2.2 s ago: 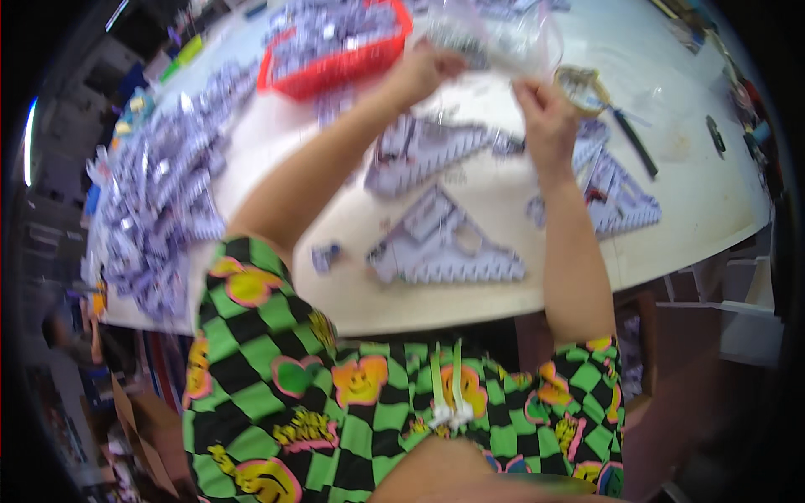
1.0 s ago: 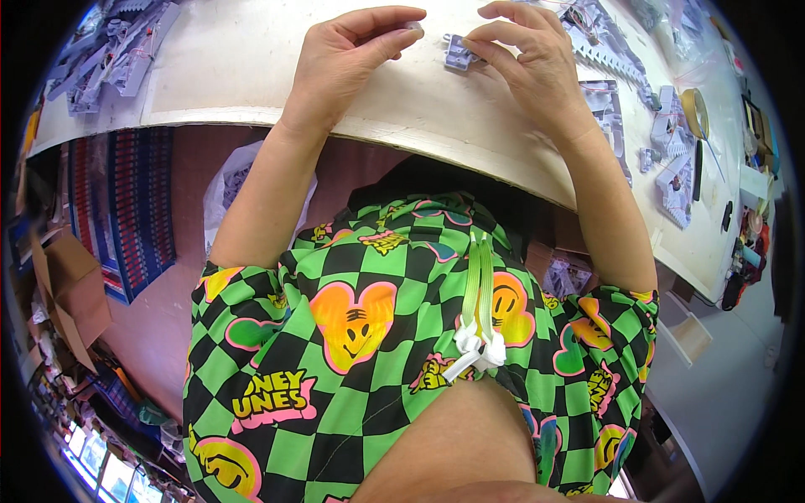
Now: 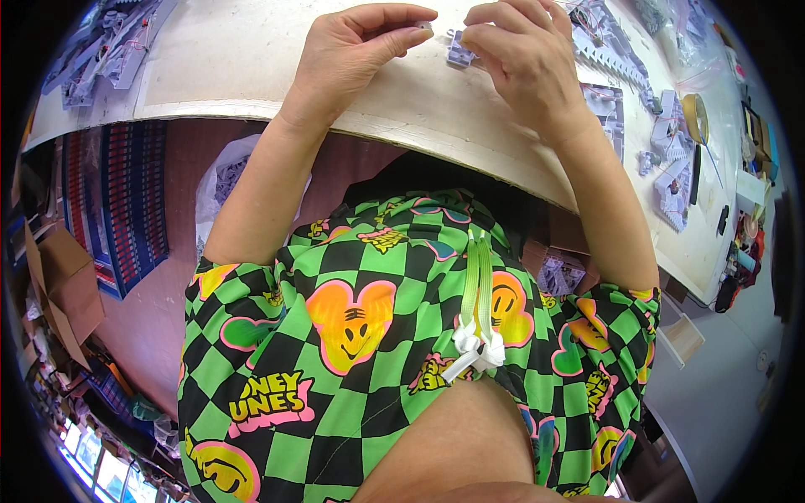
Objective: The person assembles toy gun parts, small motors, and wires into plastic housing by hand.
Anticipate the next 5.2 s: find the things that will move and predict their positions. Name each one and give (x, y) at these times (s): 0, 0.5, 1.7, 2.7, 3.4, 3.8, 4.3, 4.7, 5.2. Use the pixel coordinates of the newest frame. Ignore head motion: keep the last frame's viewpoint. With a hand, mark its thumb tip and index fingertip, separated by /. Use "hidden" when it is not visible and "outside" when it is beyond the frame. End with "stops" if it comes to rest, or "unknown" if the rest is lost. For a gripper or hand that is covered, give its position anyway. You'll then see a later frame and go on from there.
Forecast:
small motor with gearbox: (460, 49) (467, 49) (469, 49) (468, 45) (479, 47) (470, 48) (464, 50) (489, 44) (539, 50)
tiny white gear: (424, 25) (424, 29) (430, 29) (467, 32) hidden hidden hidden hidden hidden
left hand: (418, 37)/(421, 22) (418, 39)/(422, 25) (423, 38)/(428, 28) (461, 41)/(460, 11) (464, 38)/(462, 1) (469, 61)/(463, 32) (462, 58)/(456, 33) (489, 57)/(490, 24) (613, 41)/(603, 24)
right hand: (481, 44)/(479, 45) (490, 44)/(488, 42) (491, 51)/(476, 44) (484, 53)/(487, 36) (513, 39)/(518, 31) (490, 54)/(494, 44) (485, 57)/(480, 43) (577, 75)/(564, 55) (745, 197)/(740, 192)

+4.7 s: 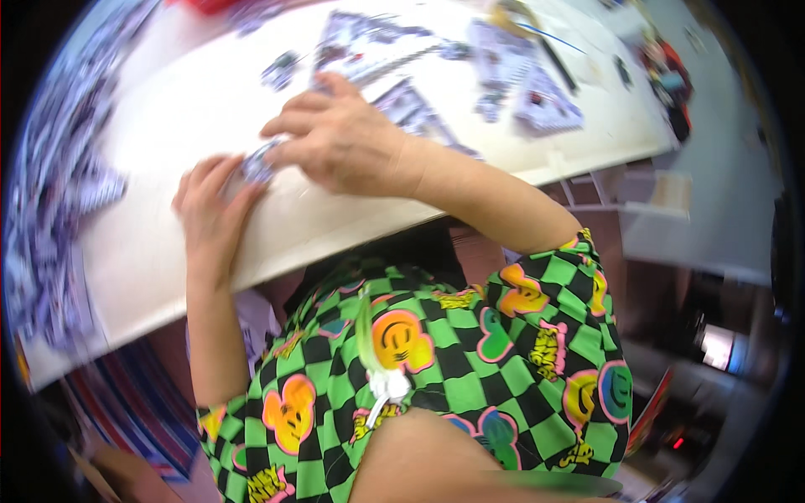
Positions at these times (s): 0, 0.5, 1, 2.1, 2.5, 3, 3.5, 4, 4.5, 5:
small motor with gearbox: (259, 163) (307, 126) stops
small motor with gearbox: (489, 106) (489, 106) (489, 106) (489, 106) (489, 106) (489, 106) (489, 106) (498, 95) (505, 101) (508, 101)
thin blue paintbrush: (543, 34) (543, 34) (564, 15) (576, 30) (584, 33) (598, 49) (575, 83) (545, 123) (553, 116) (556, 119)
left hand: (252, 188)/(237, 161) (305, 95)/(300, 80) (299, 88)/(297, 76) (330, 67)/(328, 50) (553, 60)/(554, 44) (565, 93)/(559, 78) (561, 104)/(551, 81) (540, 114)/(538, 87) (535, 111)/(526, 89) (527, 109)/(520, 93)
right hand: (304, 153)/(278, 155) (625, 63)/(618, 63) (615, 33)/(618, 30) (633, 46)/(628, 45) (646, 59)/(638, 58) (646, 75)/(643, 73) (657, 95)/(654, 93) (633, 135)/(622, 127) (625, 128)/(616, 120) (611, 127)/(606, 119)

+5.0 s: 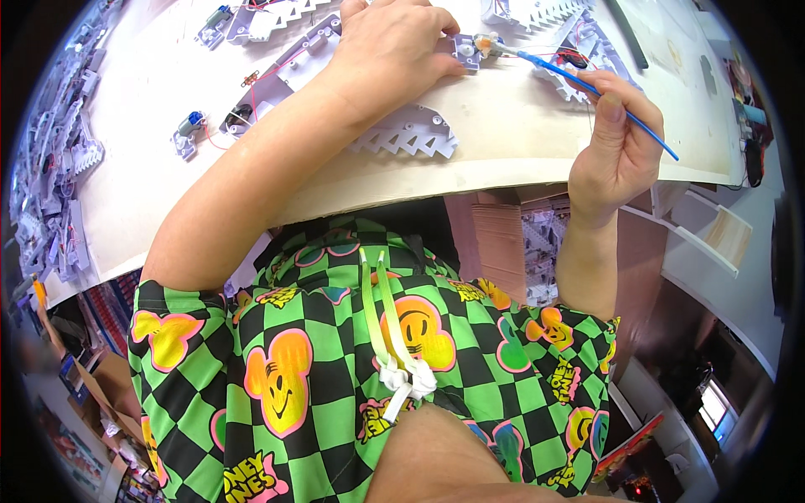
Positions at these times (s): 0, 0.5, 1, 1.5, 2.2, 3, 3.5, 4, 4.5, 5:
thin blue paintbrush: (582, 84) (565, 73) (565, 66) (562, 68) (612, 72) (703, 81) hidden outside outside outside
left hand: (451, 60)/(444, 35) (457, 67)/(447, 41) (454, 66)/(444, 40) (457, 70)/(445, 44) (446, 62)/(439, 28) (288, 59)/outside outside outside outside outside
right hand: (607, 97)/(599, 78) (574, 72)/(569, 62) (582, 72)/(572, 55) (584, 73)/(577, 55) (636, 79)/(628, 64) (749, 146)/(738, 117) unknown

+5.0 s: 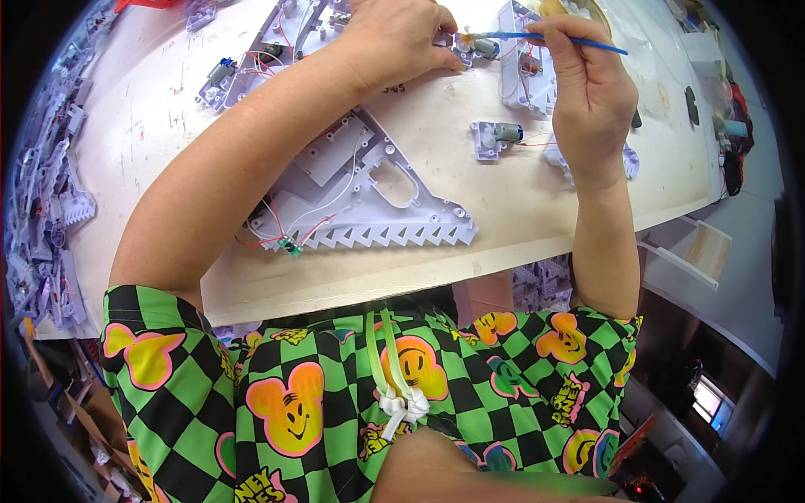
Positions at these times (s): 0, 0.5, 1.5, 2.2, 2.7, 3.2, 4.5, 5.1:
small motor with gearbox: (223, 206) (223, 206) (223, 206) (223, 206) (224, 205) (228, 212) hidden (253, 192)
small motor with gearbox: (472, 48) (470, 50) (465, 49) (432, 79) (432, 79) hidden hidden hidden
thin blue paintbrush: (546, 36) (550, 43) (545, 48) (510, 172) (268, 266) (211, 281) (216, 269) (221, 272)
left hand: (452, 65)/(443, 35) (449, 67)/(439, 37) (450, 70)/(435, 37) (241, 162)/(231, 122) (212, 249)/(187, 219) (206, 263)/(188, 246) unknown
right hand: (556, 37)/(545, 27) (558, 40)/(547, 30) (563, 48)/(550, 37) (580, 213)/(564, 177) (302, 281)/(282, 261) (221, 282)/(207, 279) (221, 278)/(214, 261) (225, 276)/(218, 262)

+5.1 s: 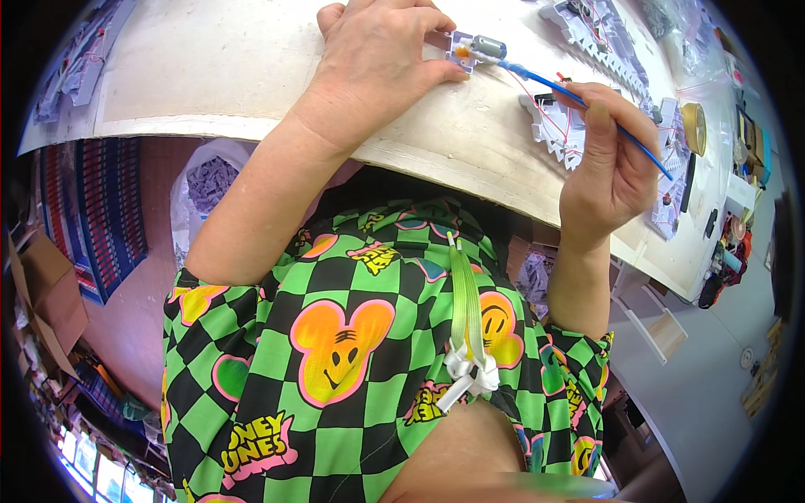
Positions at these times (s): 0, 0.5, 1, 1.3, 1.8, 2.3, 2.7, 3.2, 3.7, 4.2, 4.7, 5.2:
thin blue paintbrush: (574, 97) (702, 114) hidden (686, 18) outside outside outside outside outside (752, 179) (737, 168) (739, 156)
left hand: (449, 69)/(441, 32) (474, 70)/(470, 25) outside outside outside outside outside unknown
right hand: (599, 110)/(595, 90) (698, 131)/(695, 116) unknown

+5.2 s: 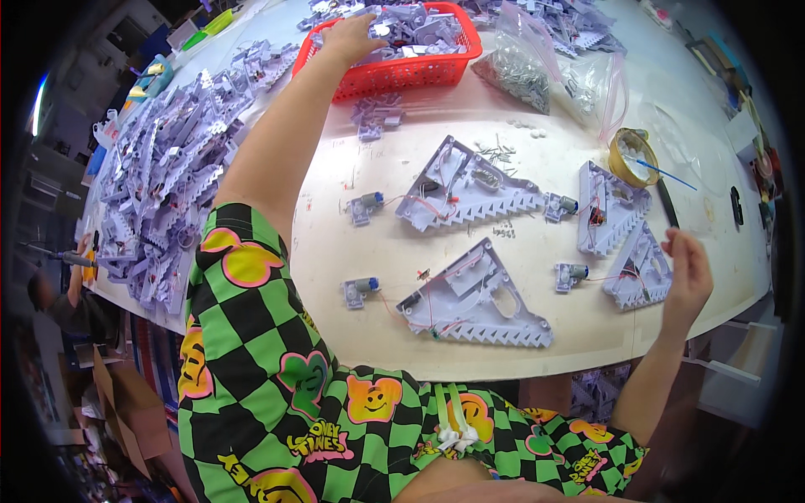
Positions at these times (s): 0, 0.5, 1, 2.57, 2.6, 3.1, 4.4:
small motor with gearbox: (570, 275) (570, 275) (570, 275) (570, 275) (570, 275) (570, 275) (547, 277)
lavender plastic gearbox cover: hidden hidden hidden (400, 286) (419, 302) (520, 356) (590, 302)
left hand: (382, 43)/(373, 16) (393, 36)/(412, 6) (390, 36)/(404, 21) (374, 282)/(383, 275) (401, 300)/(410, 294) (518, 344)/(515, 341) (537, 295)/(547, 270)
right hand: (676, 242)/(673, 233) (630, 237)/(626, 227) (615, 236)/(613, 226) (467, 354)/(475, 338) (468, 355)/(479, 337) (535, 363)/(545, 353) (596, 312)/(606, 297)

